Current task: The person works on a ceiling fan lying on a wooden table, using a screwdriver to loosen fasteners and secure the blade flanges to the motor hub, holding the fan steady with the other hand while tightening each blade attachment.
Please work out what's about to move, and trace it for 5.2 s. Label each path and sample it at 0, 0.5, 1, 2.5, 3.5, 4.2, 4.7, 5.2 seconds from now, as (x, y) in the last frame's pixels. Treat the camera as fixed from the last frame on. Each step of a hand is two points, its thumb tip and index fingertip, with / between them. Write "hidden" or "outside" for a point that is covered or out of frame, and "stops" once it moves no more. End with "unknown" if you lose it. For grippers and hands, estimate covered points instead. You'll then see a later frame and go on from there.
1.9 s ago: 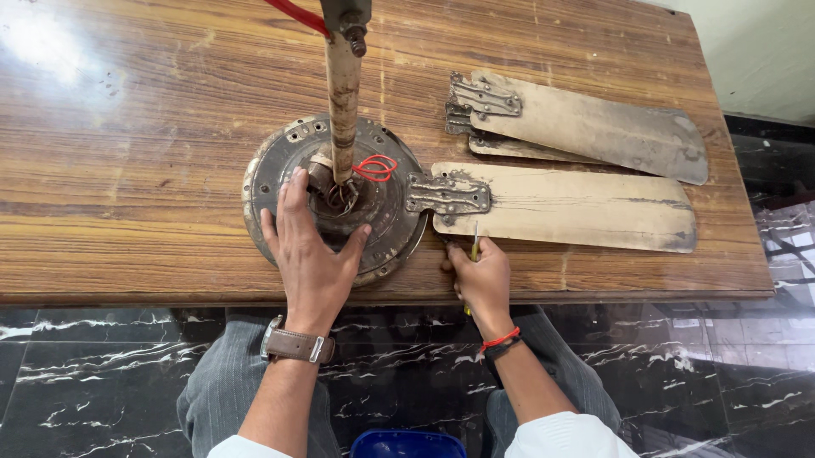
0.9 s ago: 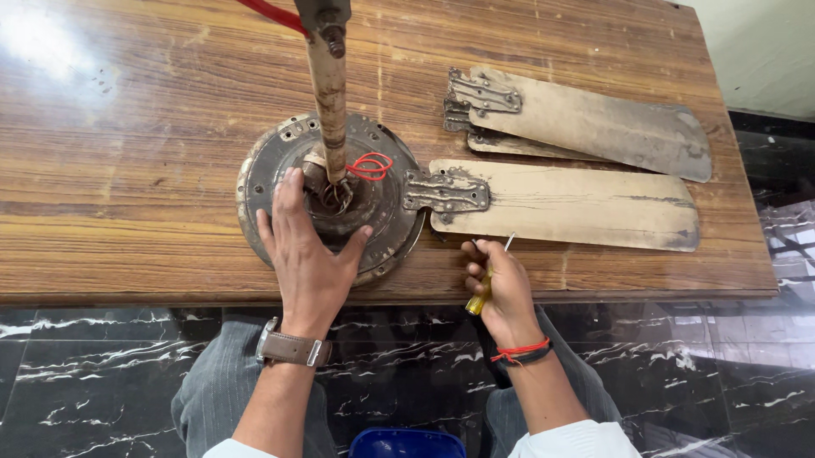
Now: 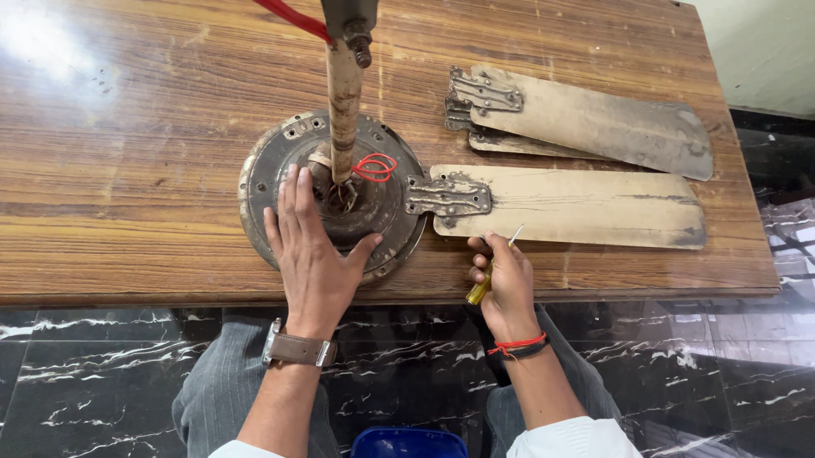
yellow-handled screwdriver: (488, 274) (487, 275) (486, 279) (432, 185) (424, 183) (424, 179) (430, 183) (431, 180)
left hand: (378, 242)/(303, 170) (379, 240)/(298, 168) (369, 237)/(327, 204) (387, 226)/(304, 170) (383, 218)/(305, 156) (380, 217)/(299, 156) (385, 222)/(302, 164) (384, 224)/(302, 161)
right hand: (490, 235)/(485, 238) (490, 237)/(485, 239) (489, 241)/(485, 245) (418, 190)/(415, 177) (422, 188)/(413, 174) (402, 184)/(411, 175) (412, 185)/(410, 173) (412, 186)/(414, 173)

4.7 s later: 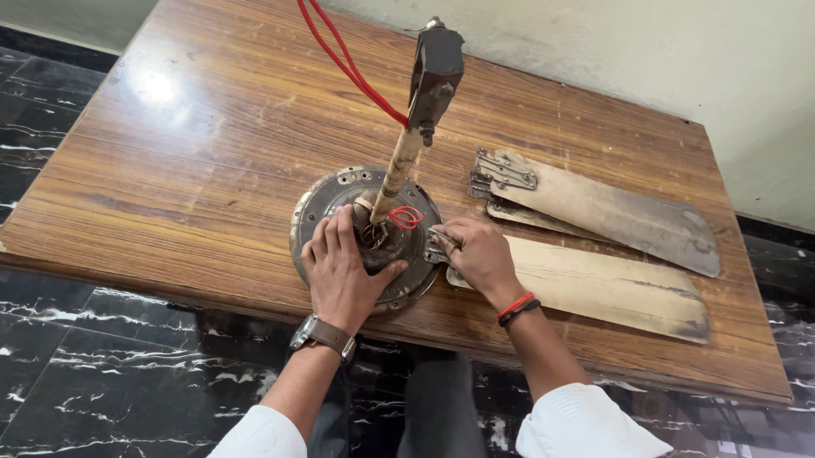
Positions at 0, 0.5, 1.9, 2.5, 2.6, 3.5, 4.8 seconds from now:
yellow-handled screwdriver: (450, 239) (451, 237) (455, 239) (479, 242) (488, 234) (510, 232) (484, 221)
right hand: (434, 239)/(433, 229) (434, 239)/(437, 229) (433, 234)/(445, 226) (455, 241)/(458, 227) (462, 229)/(463, 215) (514, 219)/(507, 192) (479, 229)/(505, 190)

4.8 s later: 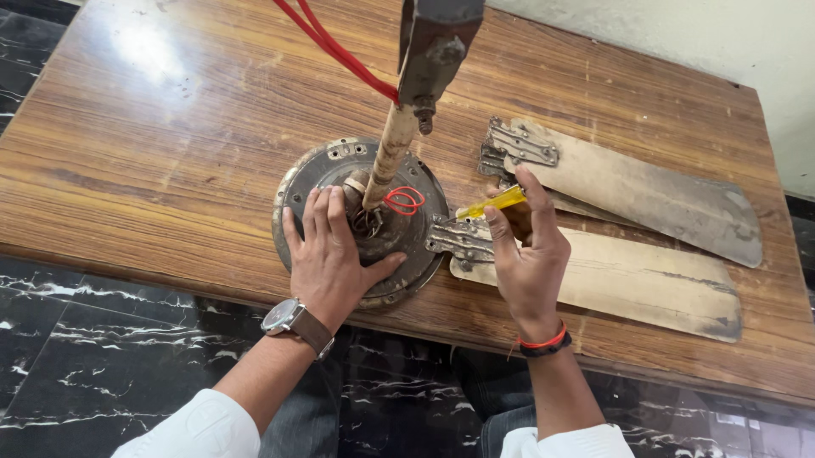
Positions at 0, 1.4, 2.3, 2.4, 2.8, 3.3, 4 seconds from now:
yellow-handled screwdriver: (494, 204) (479, 205) (475, 205) (476, 204) (476, 203) (467, 206) (469, 204)
right hand: (488, 212)/(520, 168) (487, 214)/(500, 173) (485, 205)/(497, 171) (484, 202)/(496, 174) (494, 199)/(501, 176) (477, 205)/(490, 193) (483, 202)/(488, 182)

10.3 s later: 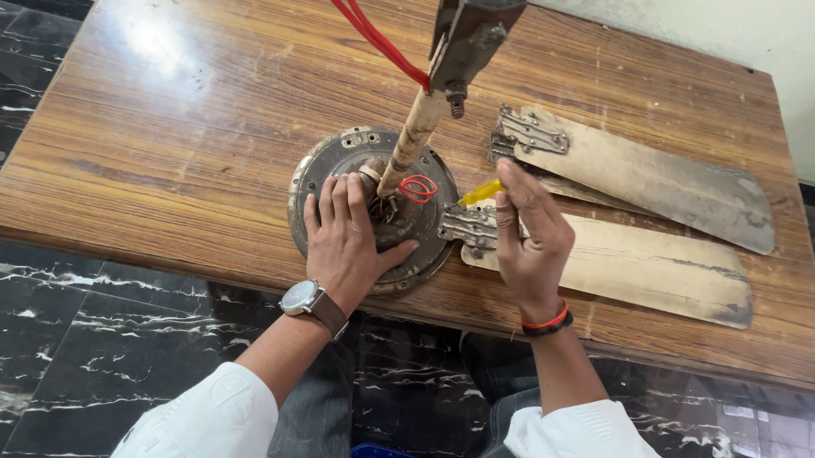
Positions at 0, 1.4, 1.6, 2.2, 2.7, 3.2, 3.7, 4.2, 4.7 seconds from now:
right hand: (498, 194)/(502, 170) (486, 190)/(496, 163) (491, 189)/(494, 165) (489, 194)/(502, 183) (492, 196)/(501, 190) (486, 192)/(501, 189) (488, 198)/(490, 171) (480, 193)/(495, 174) (475, 196)/(497, 163)

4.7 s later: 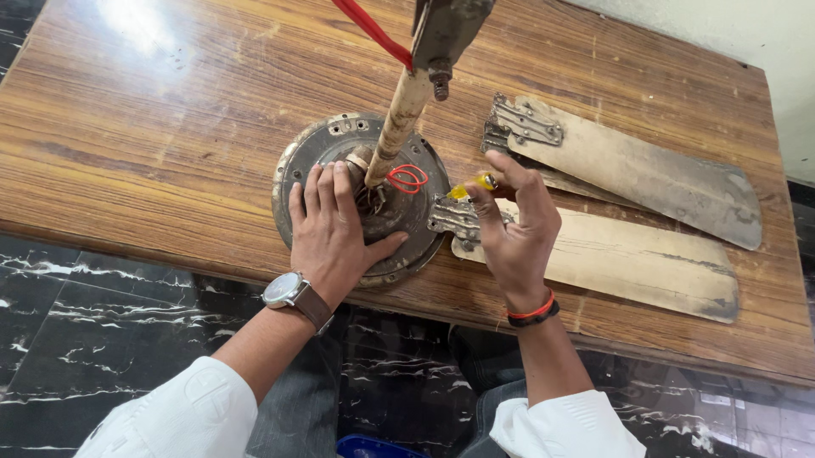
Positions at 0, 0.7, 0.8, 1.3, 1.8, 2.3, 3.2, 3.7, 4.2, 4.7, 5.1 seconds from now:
yellow-handled screwdriver: (470, 188) (470, 189) (472, 188) (469, 190) (469, 192) (465, 190) (473, 190) (508, 220) (507, 335) hidden hidden
right hand: (467, 187)/(490, 154) (478, 182)/(490, 145) (483, 188)/(494, 150) (472, 184)/(486, 145) (464, 190)/(481, 152) (456, 191)/(473, 172) (467, 186)/(489, 179) (538, 189)/(530, 170) (479, 271)/(474, 260) (450, 263)/(467, 272) (451, 262)/(463, 267)

